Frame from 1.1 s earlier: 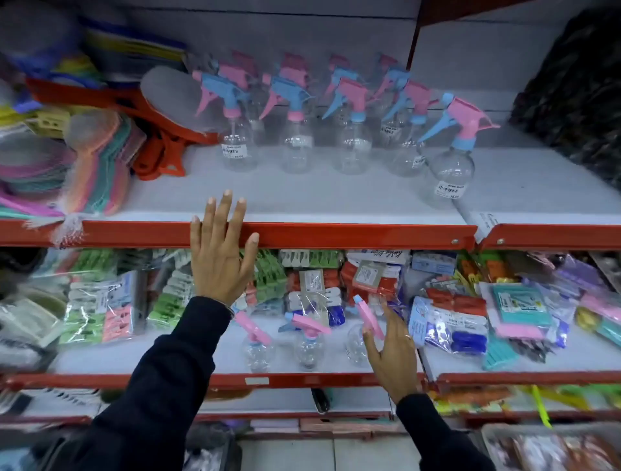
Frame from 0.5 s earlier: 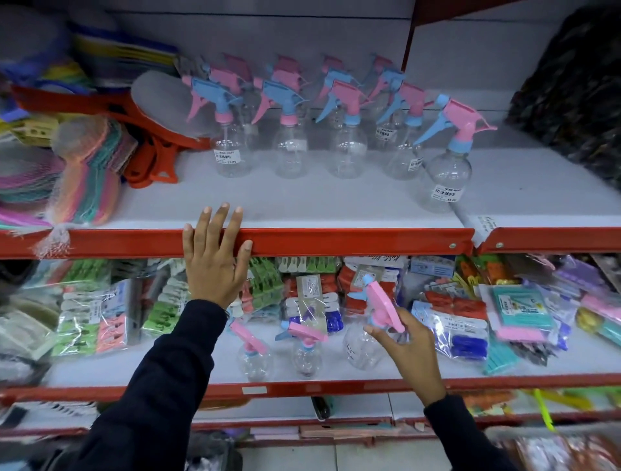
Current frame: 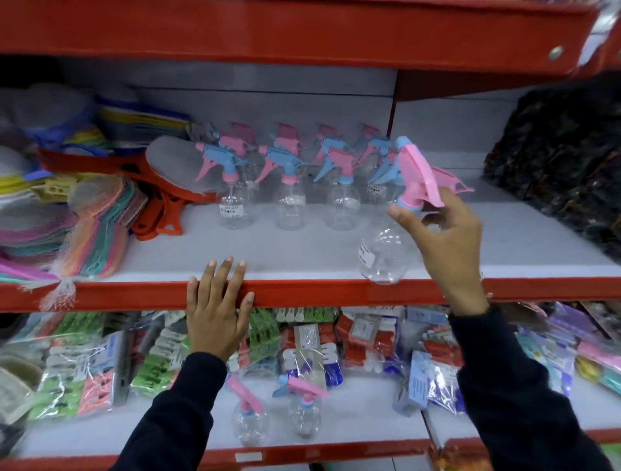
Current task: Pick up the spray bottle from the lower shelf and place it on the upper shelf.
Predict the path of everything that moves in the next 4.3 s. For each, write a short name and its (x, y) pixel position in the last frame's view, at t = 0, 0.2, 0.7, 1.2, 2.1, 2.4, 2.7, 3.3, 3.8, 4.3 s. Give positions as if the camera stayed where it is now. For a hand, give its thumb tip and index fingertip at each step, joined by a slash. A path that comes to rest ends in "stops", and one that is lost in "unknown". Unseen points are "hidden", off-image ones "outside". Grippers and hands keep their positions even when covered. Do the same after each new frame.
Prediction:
clear spray bottle with pink head: (398, 221) (366, 214) (350, 217) stops
clear spray bottle with pink head: (306, 409) (306, 409) (306, 409) (306, 409) (315, 380) (313, 278) (285, 208) (278, 214) stops
left hand: (248, 288)/(238, 262) (248, 288)/(237, 262) (248, 285)/(239, 260) (229, 286)/(221, 260) (200, 286)/(191, 259) (199, 285)/(192, 259) (199, 285)/(192, 259) (200, 285)/(193, 259) (177, 285)/(169, 259) (154, 285)/(146, 257)
right hand: (391, 207)/(406, 193) (357, 195)/(372, 189) (349, 204)/(360, 197) (361, 253)/(370, 235) (312, 381)/(317, 363) (310, 276)/(324, 251) (281, 195)/(298, 193) (278, 204)/(289, 200) (265, 283)/(275, 268) (235, 419)/(238, 397)

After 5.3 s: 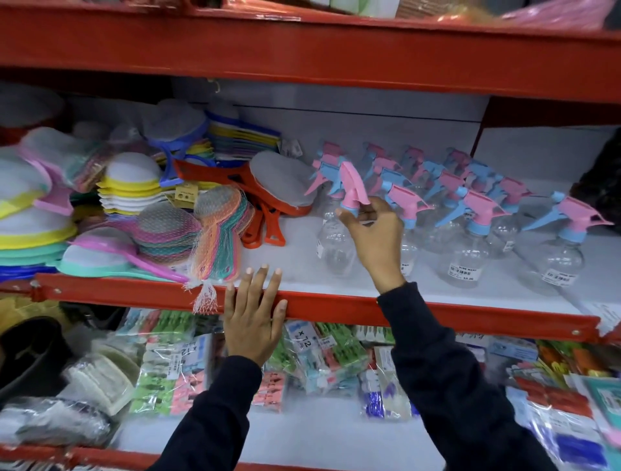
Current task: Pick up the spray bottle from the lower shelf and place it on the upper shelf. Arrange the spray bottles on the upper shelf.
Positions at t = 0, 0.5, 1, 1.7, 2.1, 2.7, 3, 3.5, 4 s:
clear spray bottle with pink head: (342, 223) (328, 229) (332, 231) stops
clear spray bottle with pink head: (566, 247) (566, 247) (566, 247) (566, 247) (566, 247) (566, 247) (566, 247) (570, 249) (534, 247)
left hand: (280, 293)/(273, 267) (279, 293)/(274, 269) (302, 271)/(290, 246) (321, 249)/(309, 230) (400, 265)/(378, 231) (462, 264)/(448, 234) (482, 275)/(449, 241) (539, 270)/(527, 239) (559, 284)/(523, 249)
right hand: (338, 208)/(352, 208) (330, 218)/(341, 212) (352, 237)/(348, 231) (374, 236)/(360, 249) (440, 238)/(416, 238) (530, 250)/(510, 235) (528, 246)/(489, 241) outside/(611, 242) outside/(567, 247)

